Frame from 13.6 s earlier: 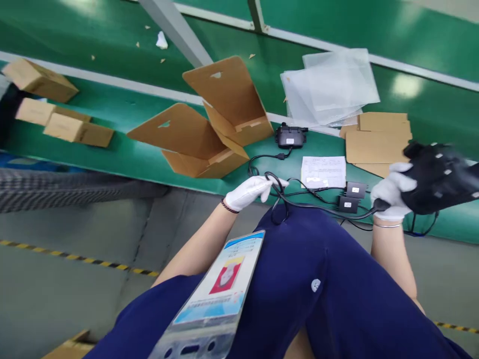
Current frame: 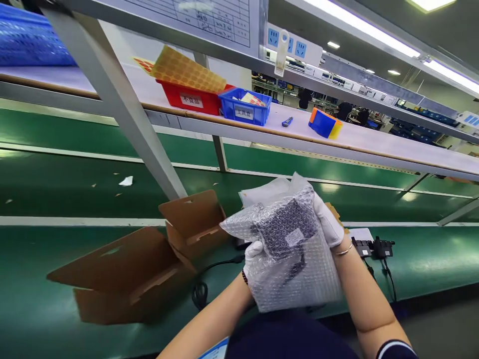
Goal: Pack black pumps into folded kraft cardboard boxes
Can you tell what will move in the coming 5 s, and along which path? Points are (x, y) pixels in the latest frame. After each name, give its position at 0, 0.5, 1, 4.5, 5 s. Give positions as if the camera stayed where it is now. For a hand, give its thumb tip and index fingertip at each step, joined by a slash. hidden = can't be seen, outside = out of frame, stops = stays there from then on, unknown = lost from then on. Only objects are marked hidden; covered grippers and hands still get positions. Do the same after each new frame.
black pump with cable: (284, 227) (293, 241) (274, 231) (245, 265) (258, 272)
bubble wrap bag: (288, 249) (293, 261) (281, 239) (244, 265) (258, 272)
open kraft cardboard box: (123, 279) (123, 279) (123, 279) (243, 255) (249, 259)
left hand: (269, 237)/(283, 239) (290, 231)/(296, 223) (266, 220)/(271, 212) (252, 288)/(257, 289) (249, 286)/(248, 261)

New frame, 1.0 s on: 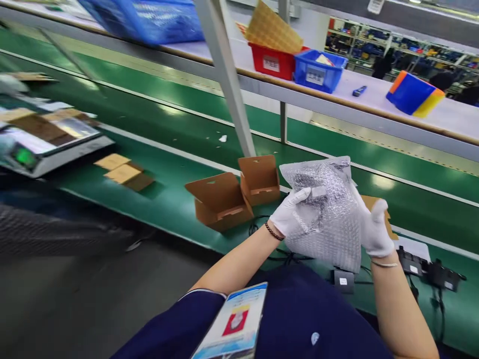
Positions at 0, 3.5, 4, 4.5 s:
black pump with cable: (318, 202) (285, 222) (294, 232) (294, 228)
bubble wrap bag: (323, 212) (285, 221) (294, 232) (295, 227)
open kraft cardboard box: (220, 202) (286, 214) (289, 219) (290, 217)
left hand: (313, 189)/(320, 183) (287, 242)/(291, 244) (285, 239)/(288, 220) (287, 245)/(289, 236)
right hand: (364, 202)/(334, 190) (284, 237)/(282, 216) unknown

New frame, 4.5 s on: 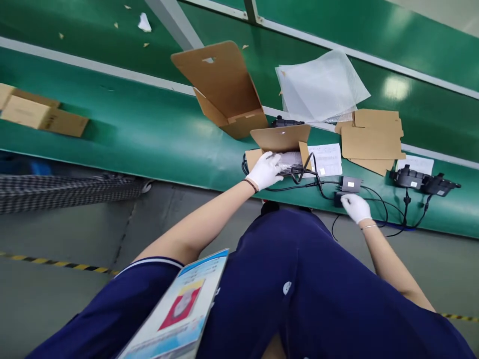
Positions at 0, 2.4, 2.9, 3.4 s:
black pump with cable: (288, 161) (271, 174) (262, 172) (272, 172)
bubble wrap bag: (289, 160) (292, 166) (288, 169) (291, 172)
black power adapter: (341, 199) (285, 152) hidden hidden
left hand: (282, 178)/(283, 169) (283, 176)/(280, 170) (281, 177)/(286, 165) (282, 181)/(288, 155)
right hand: (345, 204)/(345, 197) (297, 152)/(299, 144) unknown

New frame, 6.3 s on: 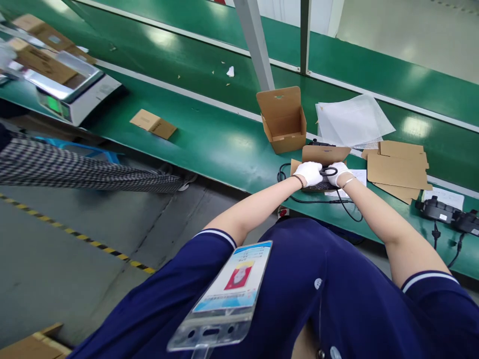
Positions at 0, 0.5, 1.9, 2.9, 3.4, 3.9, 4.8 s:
left hand: (320, 174)/(318, 172) (332, 176)/(321, 173) (307, 171)/(315, 164) (309, 189)/(307, 175) (309, 189)/(307, 173) (310, 184)/(317, 169) (315, 193)/(329, 179)
right hand: (327, 174)/(329, 174) (335, 204)/(334, 202) unknown

